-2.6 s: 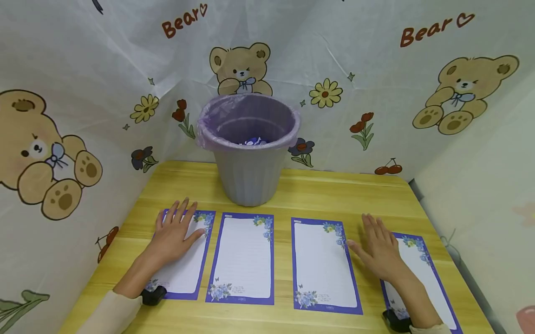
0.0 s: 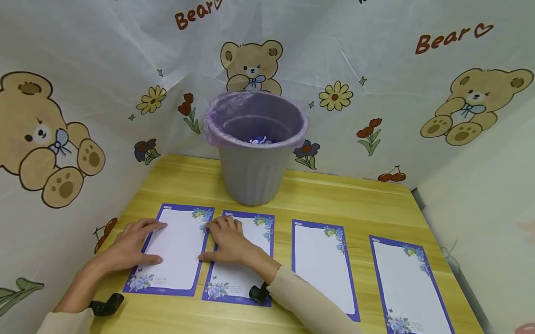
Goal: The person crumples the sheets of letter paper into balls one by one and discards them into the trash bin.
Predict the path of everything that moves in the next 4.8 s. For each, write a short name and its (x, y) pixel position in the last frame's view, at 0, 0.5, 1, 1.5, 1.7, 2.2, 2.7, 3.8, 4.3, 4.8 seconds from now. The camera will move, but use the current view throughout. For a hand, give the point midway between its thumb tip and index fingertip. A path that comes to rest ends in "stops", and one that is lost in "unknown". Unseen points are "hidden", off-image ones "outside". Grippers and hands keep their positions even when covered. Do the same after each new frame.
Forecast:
purple-bordered floral letter paper: (171, 249) (171, 249) (171, 249) (173, 248) (173, 248) (177, 249) (183, 248) (233, 241) (254, 237) (274, 234)
left hand: (167, 244) (167, 243) (166, 243) (163, 248) (163, 248) (165, 246) (169, 241) (218, 236) (239, 229) (254, 224)
right hand: (204, 242) (197, 248) (195, 248) (198, 246) (198, 245) (205, 242) (214, 236) (269, 234) (291, 233) (312, 230)

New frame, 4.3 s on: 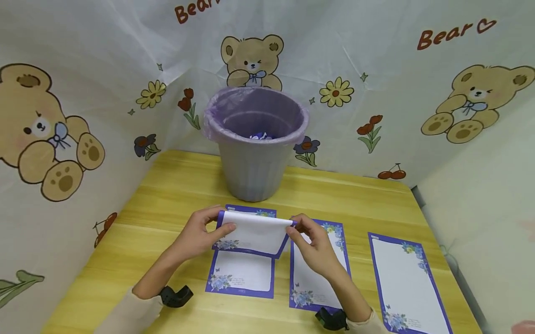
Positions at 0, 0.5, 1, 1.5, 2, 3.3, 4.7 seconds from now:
purple-bordered floral letter paper: (252, 233) (272, 231) (279, 236) (277, 234) (280, 239) (276, 254) (280, 254)
left hand: (238, 225) (253, 220) (255, 216) (256, 218) (254, 225) (273, 238) (277, 243)
right hand: (290, 229) (311, 227) (324, 224) (317, 227) (319, 233) (292, 242) (283, 242)

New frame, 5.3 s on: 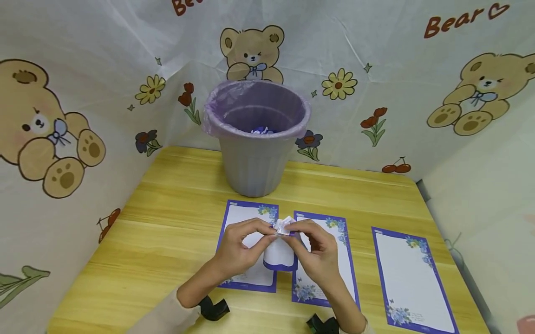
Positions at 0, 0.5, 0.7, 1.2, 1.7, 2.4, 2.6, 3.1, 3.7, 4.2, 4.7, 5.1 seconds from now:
purple-bordered floral letter paper: (281, 246) (285, 238) (283, 241) (288, 235) (292, 237) (288, 246) (287, 246) (281, 240) (279, 245) (279, 239) (281, 230) (282, 232)
left hand: (279, 238) (282, 237) (283, 239) (285, 238) (286, 236) (287, 241) (285, 242) (279, 236) (278, 230) (276, 226) (282, 226) (286, 233)
right hand: (289, 234) (293, 227) (292, 231) (294, 233) (297, 236) (293, 244) (292, 243) (298, 232) (284, 237) (277, 237) (288, 232) (291, 237)

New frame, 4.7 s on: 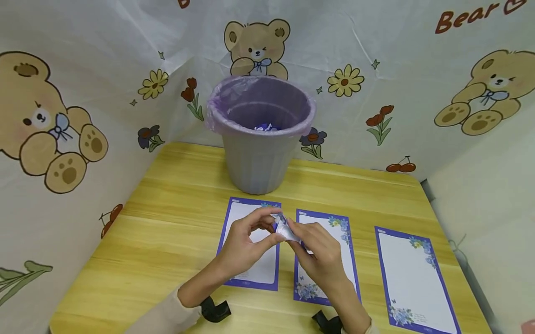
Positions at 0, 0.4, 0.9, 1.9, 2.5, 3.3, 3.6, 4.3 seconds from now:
purple-bordered floral letter paper: (284, 229) (285, 232) (287, 237) (280, 233) (278, 238) (275, 237) (279, 237) (285, 236)
left hand: (286, 225) (289, 233) (292, 238) (271, 226) (276, 230) (273, 228) (277, 232) (283, 238)
right hand: (291, 232) (295, 237) (298, 246) (294, 246) (289, 250) (288, 247) (288, 248) (295, 245)

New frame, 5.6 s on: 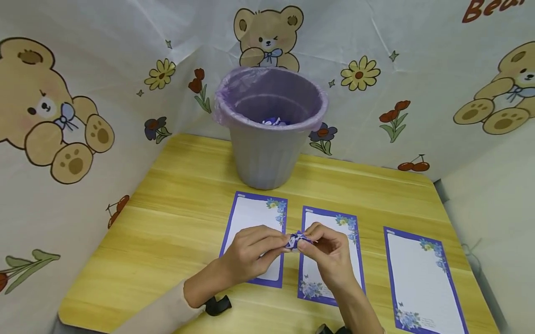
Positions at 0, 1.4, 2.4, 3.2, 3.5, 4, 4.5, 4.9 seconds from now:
purple-bordered floral letter paper: (295, 240) (295, 261) (285, 240) (269, 238) (267, 238) (267, 241) (267, 243) (265, 246)
left hand: (292, 249) (295, 259) (285, 243) (269, 240) (267, 242) (267, 245) (267, 248) (265, 250)
right hand: (304, 246) (306, 257) (306, 237) (316, 192) (316, 181) (320, 161) (326, 139) (330, 118)

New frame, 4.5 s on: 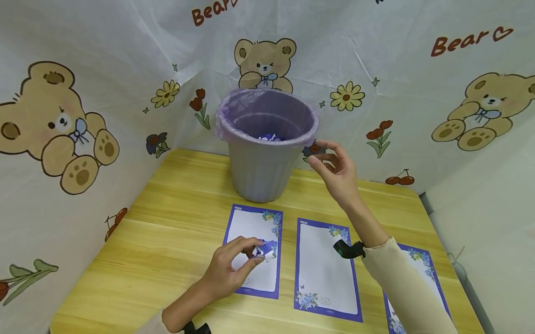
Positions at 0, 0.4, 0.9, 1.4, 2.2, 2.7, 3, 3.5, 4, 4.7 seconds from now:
purple-bordered floral letter paper: (265, 250) (263, 252) (263, 253) (264, 253) (258, 241) (250, 216) (250, 205) (244, 186) (244, 169) (247, 151)
left hand: (265, 254) (263, 256) (264, 258) (265, 258) (259, 246) (250, 220) (250, 209) (244, 188) (243, 171) (247, 153)
right hand: (318, 152) (322, 133) (316, 118) stops

